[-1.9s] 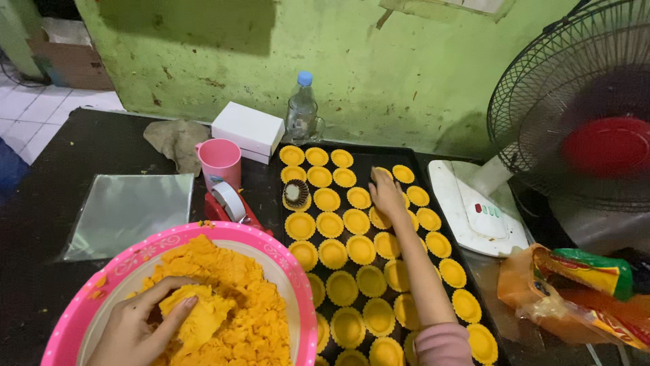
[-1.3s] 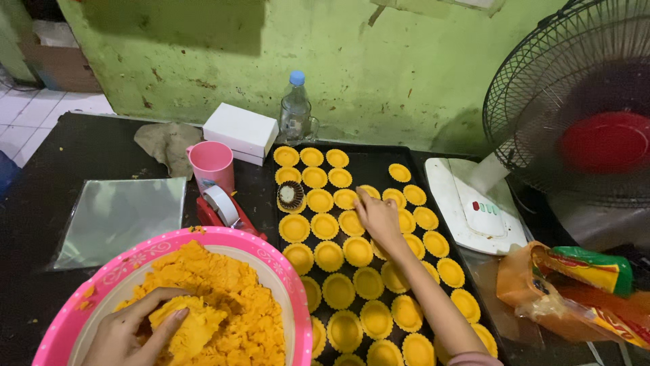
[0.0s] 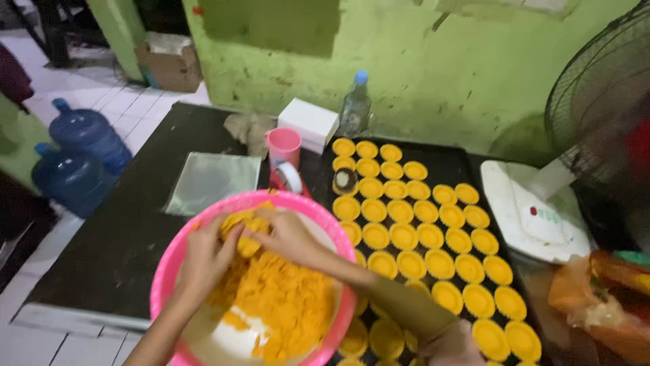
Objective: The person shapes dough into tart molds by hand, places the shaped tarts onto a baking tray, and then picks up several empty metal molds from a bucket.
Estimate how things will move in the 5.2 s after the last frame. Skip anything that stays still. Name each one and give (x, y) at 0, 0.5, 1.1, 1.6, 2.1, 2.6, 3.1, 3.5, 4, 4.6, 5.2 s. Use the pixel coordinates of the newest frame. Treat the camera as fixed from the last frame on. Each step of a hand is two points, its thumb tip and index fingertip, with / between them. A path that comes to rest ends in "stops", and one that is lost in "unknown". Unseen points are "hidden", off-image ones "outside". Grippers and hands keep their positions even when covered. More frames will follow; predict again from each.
tart mold lined with yellow dough: (245, 230) (234, 213) (244, 226) (243, 229) (248, 230) (246, 227) (246, 234) (247, 232) (253, 232) (248, 233) (241, 234)
left hand: (242, 229)/(236, 220) (233, 213)/(219, 205) (234, 223)/(235, 212) (235, 222)/(238, 213) (239, 223)/(241, 211) (235, 228)/(230, 199) (232, 237)/(220, 194) (234, 239)/(219, 190) (238, 235)/(229, 193) (235, 243)/(224, 198) (242, 224)/(245, 222)
right hand: (246, 234)/(247, 211) (236, 213)/(242, 202) (235, 223)/(244, 210) (234, 226)/(241, 210) (241, 224)/(249, 214) (244, 220)/(251, 212) (244, 229)/(249, 209) (247, 232)/(254, 209) (252, 228)/(260, 215) (247, 227)/(252, 206) (236, 257)/(228, 204)

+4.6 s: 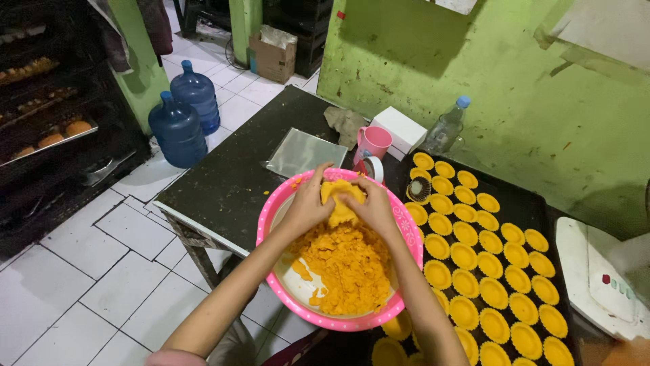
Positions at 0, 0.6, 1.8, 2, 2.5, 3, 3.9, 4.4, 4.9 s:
tart mold lined with yellow dough: (341, 201) (336, 200) (327, 199) (331, 204) (329, 199) (332, 203) (330, 201) (326, 192) (339, 198)
left hand: (332, 205)/(334, 166) (339, 192)/(338, 193) (322, 180)/(329, 195) (325, 185)/(332, 202) (326, 178)/(327, 185) (332, 186)/(339, 191) (329, 180)/(337, 185) (327, 185)/(331, 176) (335, 197)/(334, 183)
right hand: (341, 196)/(347, 182) (332, 214)/(337, 171) (330, 207)/(336, 187) (340, 197)/(340, 191) (321, 209)/(331, 186) (349, 188)/(342, 194) (343, 186)/(340, 187) (350, 182)/(345, 177) (340, 192)/(348, 189)

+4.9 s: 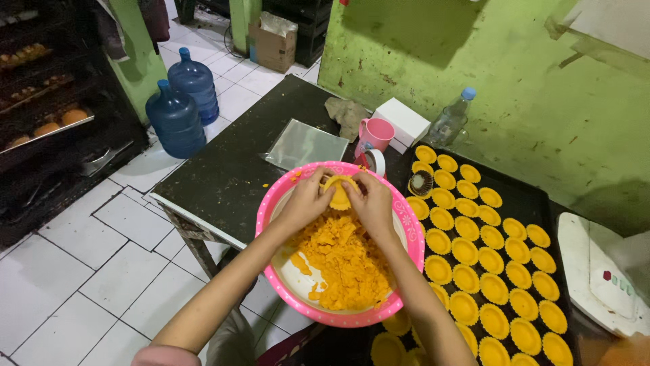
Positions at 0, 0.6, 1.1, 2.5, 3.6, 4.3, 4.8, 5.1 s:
tart mold lined with yellow dough: (340, 192) (339, 198) (338, 197) (339, 204) (336, 227) (328, 199) (329, 208) (332, 198)
left hand: (336, 190)/(335, 176) (334, 195)/(338, 178) (331, 196)/(334, 164) (331, 200)/(337, 162) (334, 219)/(334, 223) (327, 175)/(330, 185) (329, 185)/(334, 192) (325, 176)/(324, 180)
right hand: (342, 185)/(349, 182) (338, 192)/(346, 184) (340, 191)/(346, 184) (334, 197)/(342, 186) (335, 216)/(335, 207) (325, 214)/(331, 187) (343, 194)/(342, 204) (323, 210)/(333, 187)

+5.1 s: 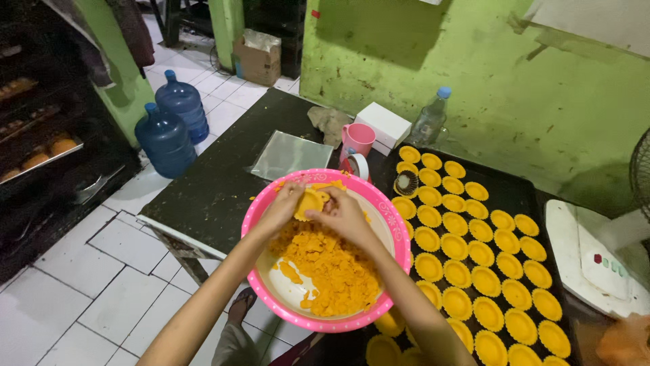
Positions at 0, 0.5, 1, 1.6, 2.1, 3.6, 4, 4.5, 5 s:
tart mold lined with yellow dough: (310, 204) (311, 210) (309, 205) (323, 208) (443, 162) (501, 201) stops
dark fluted metal tart mold: (406, 183) (406, 183) (406, 183) (406, 183) (406, 183) (308, 205) (304, 201) (310, 203) (313, 207)
left hand: (307, 184)/(308, 187) (310, 191)/(321, 199) (299, 184)/(305, 191) (315, 178)/(306, 178) (316, 212)/(313, 221) (304, 176)/(316, 179) (297, 173)/(306, 176) (300, 181)/(305, 186) (302, 180)/(306, 184)
right hand: (306, 216)/(315, 194) (325, 197)/(324, 200) (311, 210)/(315, 190) (308, 230)/(314, 180) (427, 170)/(435, 150) (333, 197)/(329, 184) (362, 227)/(348, 217) (339, 269)/(344, 242) (351, 256)/(345, 244)

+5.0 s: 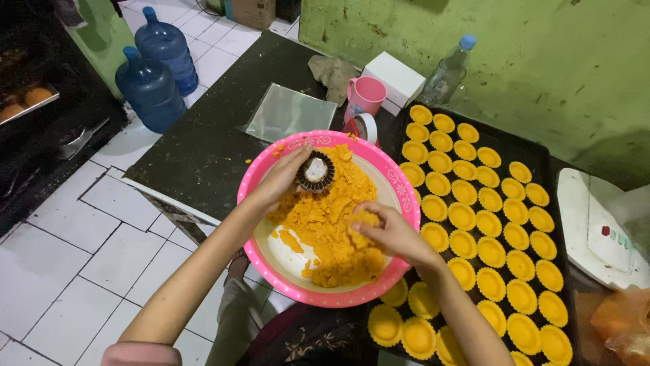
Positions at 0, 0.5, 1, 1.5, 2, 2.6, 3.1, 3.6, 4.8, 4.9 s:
dark fluted metal tart mold: (315, 171) (322, 181) (324, 171) (312, 166) (327, 175) (330, 180) (331, 184) (331, 182) stops
left hand: (304, 144)/(309, 147) (319, 151)/(330, 164) (324, 152)/(332, 150) (321, 154)/(325, 145) (324, 156)/(340, 152) (319, 174)/(329, 162) (324, 176)/(329, 166) (324, 172)/(330, 164) (327, 175)/(328, 164) (323, 176)/(323, 159)
right hand: (357, 228)/(351, 214) (335, 183)/(328, 175) (353, 161)/(340, 156) (350, 158)/(337, 156) (321, 183)/(327, 168) (335, 175)/(336, 165) (338, 177)/(335, 169) (332, 173)/(336, 166) (332, 174)/(338, 174) (337, 171)/(345, 175)

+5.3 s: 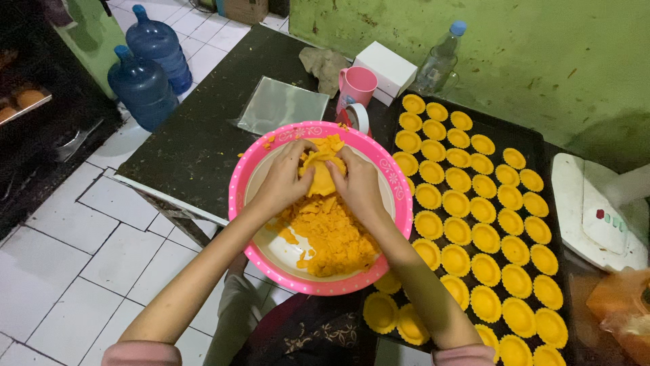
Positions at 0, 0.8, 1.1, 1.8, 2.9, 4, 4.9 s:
dark fluted metal tart mold: (322, 172) (328, 175) (325, 179) (326, 181) (327, 186) (316, 212) (315, 178)
left hand: (312, 167)/(319, 148) (317, 172)/(325, 138) (313, 174)/(327, 138) (314, 174)/(330, 140) (317, 177)/(329, 140) (322, 206)/(317, 212) (306, 156)/(321, 170)
right hand: (326, 162)/(333, 159) (328, 165)/(339, 160) (326, 171)/(341, 169) (322, 172)/(332, 161) (321, 176)/(331, 163) (316, 201)/(311, 182) (309, 190)/(318, 159)

